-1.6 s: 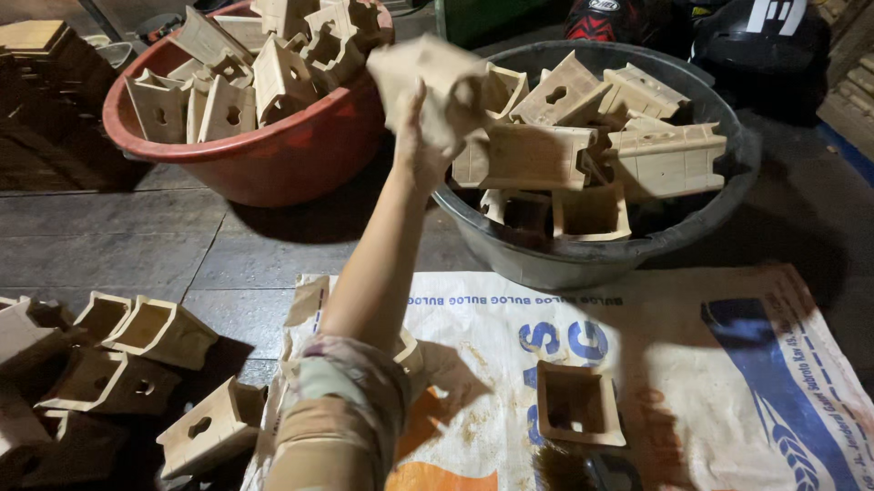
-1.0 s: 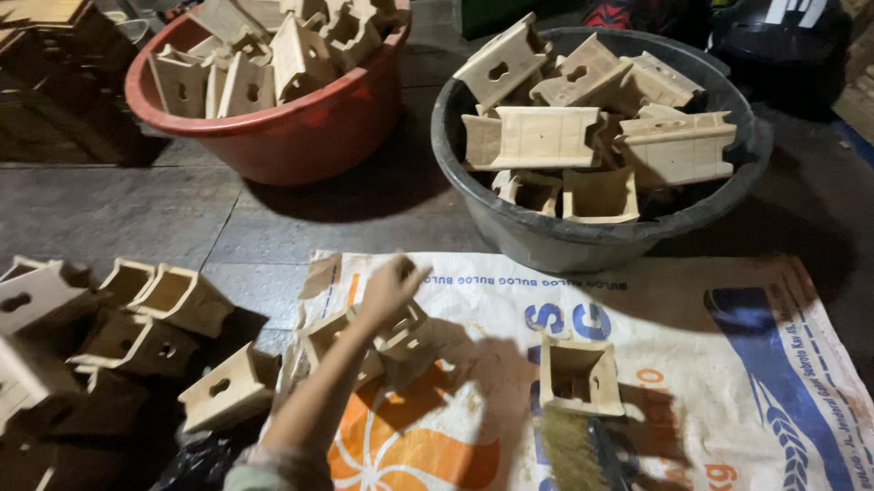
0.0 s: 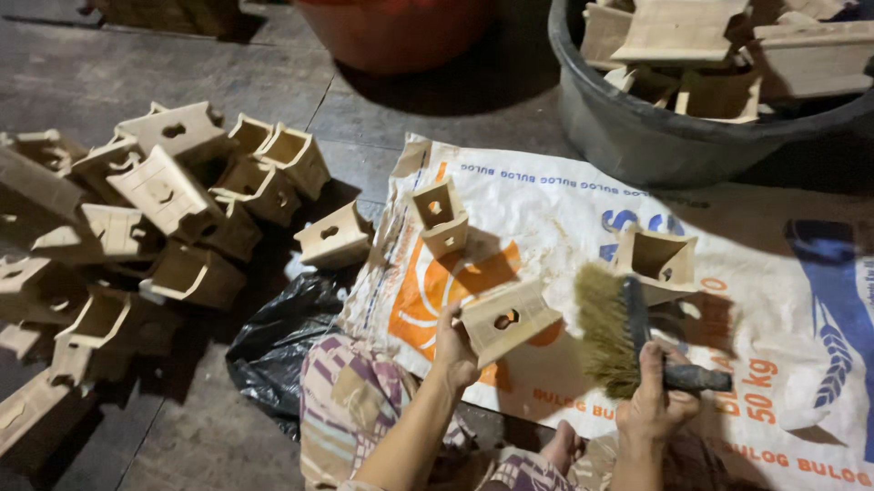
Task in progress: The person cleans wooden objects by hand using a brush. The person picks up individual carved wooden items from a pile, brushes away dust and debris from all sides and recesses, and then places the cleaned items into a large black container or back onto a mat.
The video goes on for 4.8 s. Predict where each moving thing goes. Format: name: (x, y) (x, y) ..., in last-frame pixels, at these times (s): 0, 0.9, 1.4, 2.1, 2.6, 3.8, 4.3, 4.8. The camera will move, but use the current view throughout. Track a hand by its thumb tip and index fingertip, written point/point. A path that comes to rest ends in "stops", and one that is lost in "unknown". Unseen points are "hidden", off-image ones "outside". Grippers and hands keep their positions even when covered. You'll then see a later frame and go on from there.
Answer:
carved wooden holder: (508, 319) (489, 305) (478, 298) (478, 295) (489, 287) (482, 312) (490, 296) (490, 295)
black-handled bristle brush: (632, 336) (568, 325) (578, 352) (536, 310) (486, 334) (602, 339) (570, 334) (507, 348)
left hand: (460, 302)/(489, 304) (498, 346)/(487, 327) (440, 315)/(467, 298) (469, 317)/(484, 358) (474, 320)/(483, 341) (476, 340)/(479, 310) (490, 322)/(481, 291) (442, 301)/(471, 317)
right hand: (655, 346)/(655, 350) (592, 345)/(599, 340) (593, 350)/(616, 395) (552, 336)/(564, 328) (496, 370)/(506, 352) (619, 346)/(627, 347) (592, 338)/(607, 347) (530, 358)/(534, 355)

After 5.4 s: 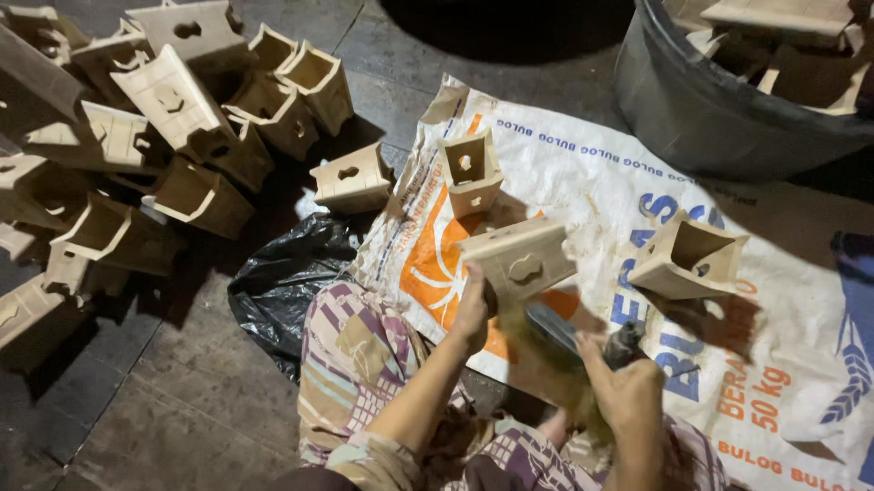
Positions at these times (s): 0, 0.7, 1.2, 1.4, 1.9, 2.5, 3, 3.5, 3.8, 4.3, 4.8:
carved wooden holder: (519, 261) (528, 278) (520, 290) (556, 328) (597, 308) (557, 299) (543, 284) (537, 276) (532, 280) (531, 282) (511, 280)
black-handled bristle brush: (563, 341) (607, 307) (660, 313) (606, 305) (654, 298) (606, 309) (645, 309) (644, 314) (654, 313) (622, 315) (642, 315)
left hand: (470, 262)/(504, 250) (515, 284)/(514, 276) (504, 287)/(506, 276) (543, 319)/(539, 308) (573, 262)/(539, 256) (557, 336)/(536, 261) (541, 317)/(514, 247) (538, 313)/(503, 241) (529, 305)/(499, 236) (516, 303)/(525, 271) (482, 297)/(499, 284)
right hand: (587, 336)/(593, 345) (624, 321)/(645, 346) (685, 320)/(689, 321) (641, 334)/(632, 342) (667, 313)/(641, 320) (637, 344)/(628, 330) (665, 331)/(674, 329) (658, 322)/(668, 323) (671, 327)/(678, 330) (658, 320)/(661, 327) (655, 320)/(658, 325)

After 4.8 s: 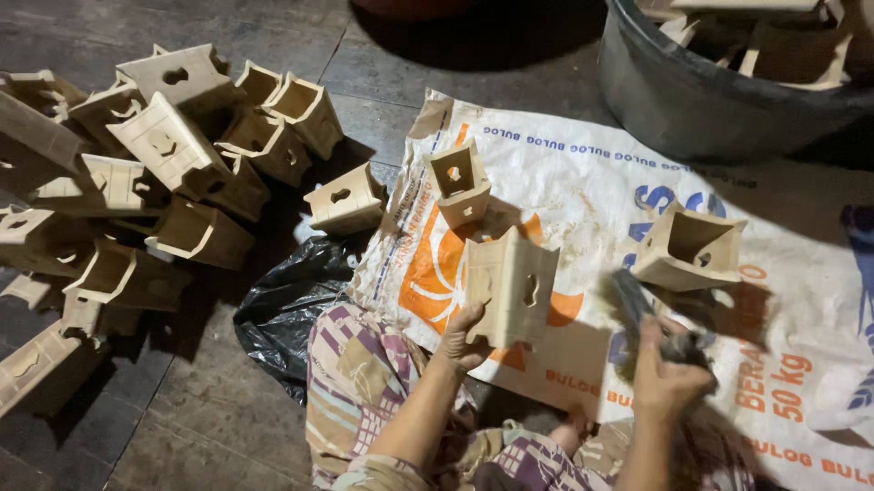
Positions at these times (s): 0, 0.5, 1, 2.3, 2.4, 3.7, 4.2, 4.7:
carved wooden holder: (509, 288) (529, 295) (498, 287) (502, 306) (504, 302) (512, 310) (506, 309) (532, 316)
black-handled bristle brush: (642, 314) (640, 309) (639, 317) (645, 319) (654, 312) (613, 319) (604, 326) (598, 319)
left hand: (481, 307)/(498, 292) (513, 322)/(519, 285) (500, 307)/(477, 261) (476, 294)/(476, 314) (479, 293)/(480, 313) (490, 298)/(522, 289) (475, 291)/(507, 281) (493, 276)/(510, 278)
right hand: (655, 318)/(659, 323) (670, 322)/(673, 323) (668, 319)/(670, 326) (667, 327)/(676, 344) (686, 335)/(692, 334) (646, 320)/(646, 319) (631, 330)/(633, 329) (613, 325)/(620, 320)

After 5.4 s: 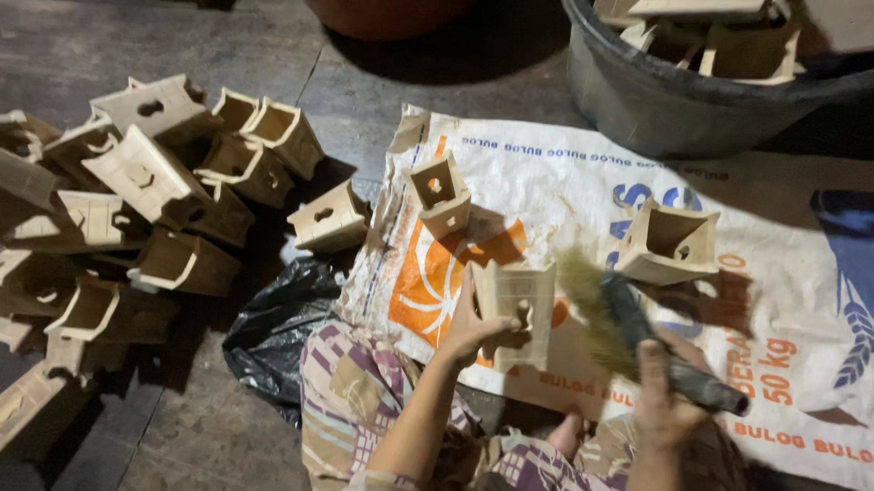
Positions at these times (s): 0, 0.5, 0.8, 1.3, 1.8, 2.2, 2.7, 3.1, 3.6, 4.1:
carved wooden holder: (515, 314) (497, 305) (491, 306) (497, 307) (515, 315) (507, 325) (500, 313) (497, 289) (484, 281) (539, 328)
black-handled bristle brush: (625, 319) (650, 326) (587, 333) (624, 322) (591, 320) (642, 325) (575, 329) (543, 320) (604, 322) (618, 306)
left hand: (517, 322)/(470, 263) (487, 317)/(495, 282) (477, 305)/(489, 303) (458, 299)/(489, 292) (497, 313)/(488, 265) (488, 318)/(494, 281) (458, 310)/(503, 305) (463, 282)/(509, 279) (492, 302)/(472, 269) (531, 358)/(517, 296)
right hand: (653, 343)/(663, 331) (682, 331)/(723, 362) (624, 326)/(626, 325) (657, 323)/(680, 358) (611, 332)/(623, 323) (674, 330)/(681, 333) (614, 327)/(619, 327) (616, 360)/(578, 325) (631, 323)/(636, 327) (656, 314)/(663, 319)

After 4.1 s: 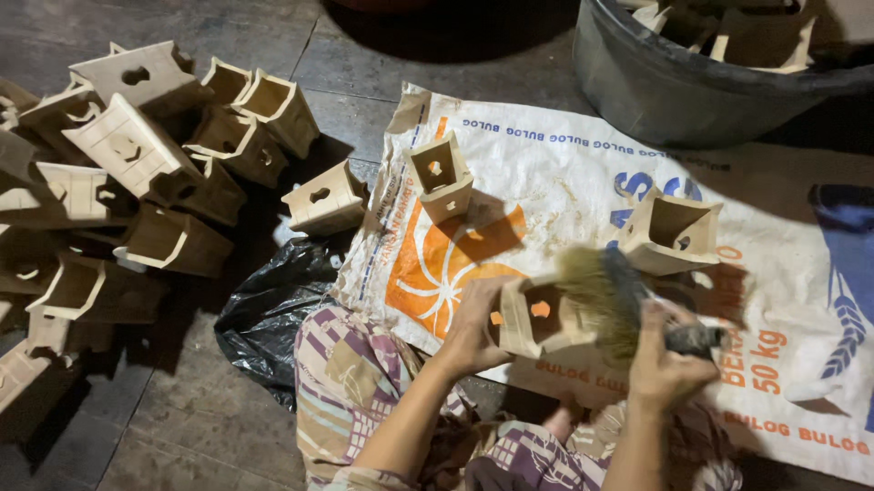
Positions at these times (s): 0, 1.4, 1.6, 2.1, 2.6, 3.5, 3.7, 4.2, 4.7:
carved wooden holder: (541, 315) (491, 281) (507, 286) (529, 313) (530, 312) (524, 311) (507, 298) (481, 304) (483, 319)
black-handled bristle brush: (621, 293) (625, 308) (562, 384) (524, 424) (524, 424) (524, 424) (524, 424) (525, 391) (551, 388)
left hand: (531, 345)/(519, 282) (496, 309)/(455, 262) (502, 315)/(468, 265) (515, 335)/(511, 285) (500, 336)/(507, 285) (509, 344)/(498, 277) (511, 335)/(477, 268) (470, 312)/(466, 285) (481, 333)/(441, 289)
right hand: (657, 302)/(663, 307) (641, 318)/(644, 320) (568, 410)/(565, 367) (583, 344)/(577, 323) (582, 326)/(580, 321) (567, 322)/(568, 318) (614, 338)/(614, 321) (492, 436)/(495, 389) (513, 427)/(506, 403)

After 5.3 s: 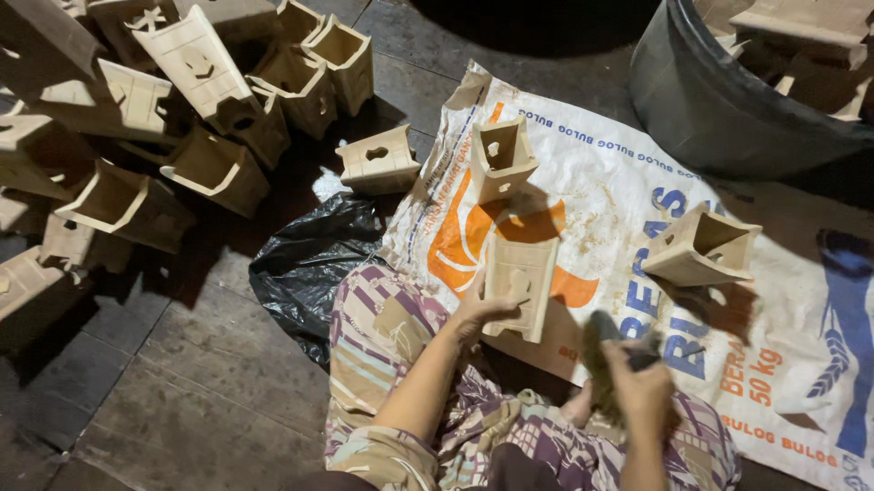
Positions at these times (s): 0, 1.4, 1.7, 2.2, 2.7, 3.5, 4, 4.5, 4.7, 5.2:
carved wooden holder: (519, 284) (508, 282) (531, 283) (525, 279) (506, 272) (523, 279) (516, 268) (504, 257) (487, 254) (547, 293)
black-handled bristle brush: (609, 357) (617, 323) (586, 302) (576, 308) (607, 324) (632, 297) (644, 297) (556, 299) (598, 314) (687, 288)
left hand: (518, 305)/(504, 265) (480, 279)/(500, 275) (497, 273)/(511, 268) (513, 307)/(504, 250) (475, 286)/(494, 267) (509, 299)/(506, 269) (480, 287)/(512, 271) (489, 275)/(508, 263) (492, 281)/(504, 262) (512, 334)/(521, 262)
right hand: (611, 346)/(629, 353) (633, 316)/(640, 331) (594, 313)/(608, 308) (624, 321)/(631, 311) (628, 322)/(635, 335) (650, 318)/(661, 312) (659, 323)/(660, 320) (591, 326)/(593, 317) (629, 321)/(641, 326) (697, 297)/(699, 297)

